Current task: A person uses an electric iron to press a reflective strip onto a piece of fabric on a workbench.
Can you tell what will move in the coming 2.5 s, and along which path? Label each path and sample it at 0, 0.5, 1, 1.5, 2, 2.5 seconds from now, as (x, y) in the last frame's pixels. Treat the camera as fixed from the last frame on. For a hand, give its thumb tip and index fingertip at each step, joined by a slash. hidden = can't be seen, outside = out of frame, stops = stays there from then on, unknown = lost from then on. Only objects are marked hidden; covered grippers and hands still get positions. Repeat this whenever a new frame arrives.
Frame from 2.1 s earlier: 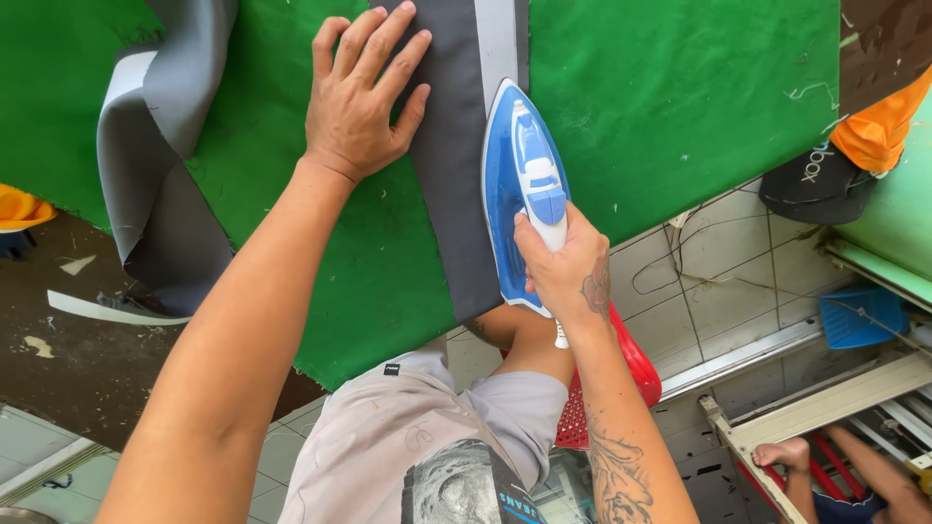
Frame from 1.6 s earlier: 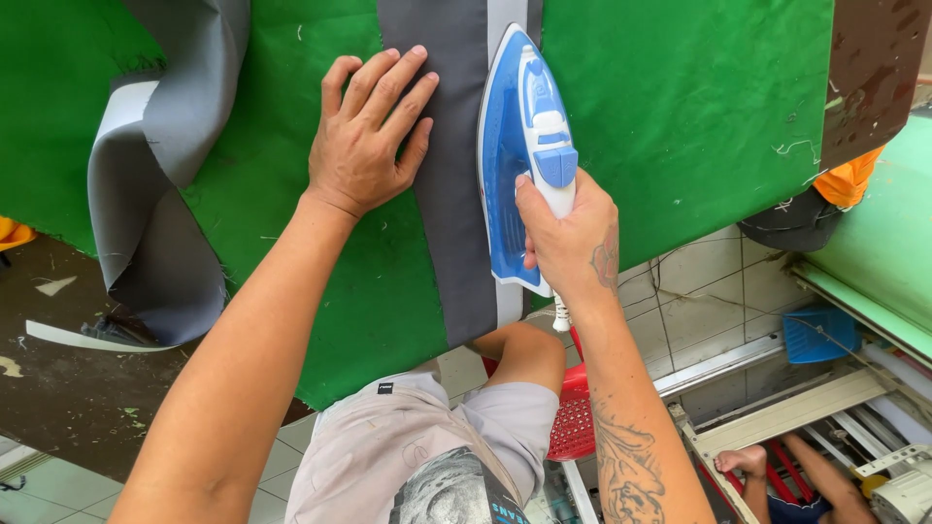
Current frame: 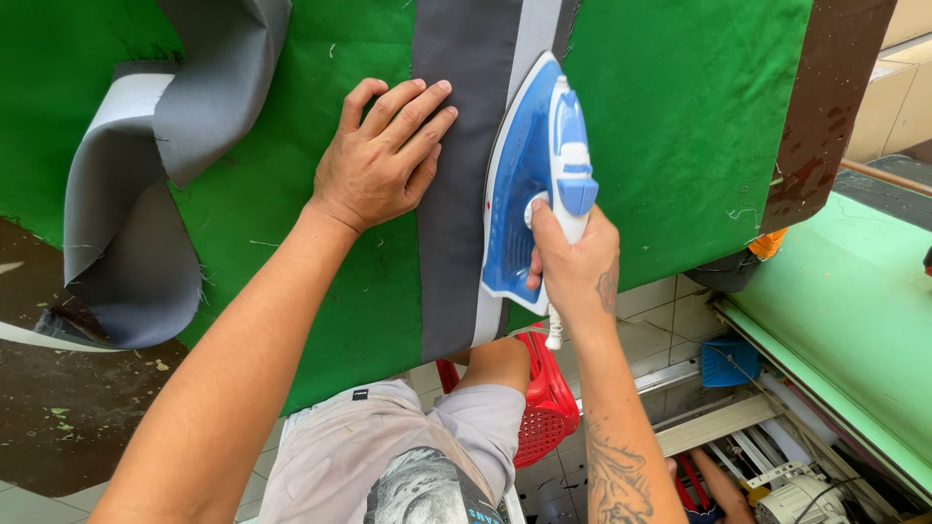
blue and white electric iron: (539, 182) (544, 154) (559, 90) (582, 29) outside outside
right hand: (538, 204)/(543, 230) (546, 174)/(553, 202) (567, 95)/(581, 131) outside/(604, 38) outside outside

